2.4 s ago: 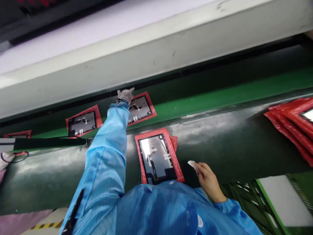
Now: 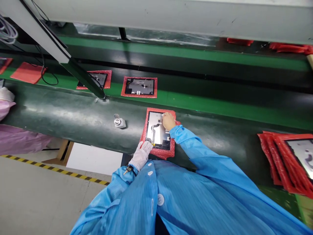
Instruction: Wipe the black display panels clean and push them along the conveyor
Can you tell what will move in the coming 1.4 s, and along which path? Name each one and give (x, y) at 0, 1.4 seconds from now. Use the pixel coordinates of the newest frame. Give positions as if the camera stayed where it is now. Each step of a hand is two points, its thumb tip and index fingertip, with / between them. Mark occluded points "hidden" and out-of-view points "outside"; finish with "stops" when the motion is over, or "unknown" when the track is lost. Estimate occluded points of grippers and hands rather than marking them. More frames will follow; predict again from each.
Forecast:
small white wiping cloth: (163, 117) (162, 130)
right hand: (164, 119)/(163, 119) (163, 133)/(159, 130)

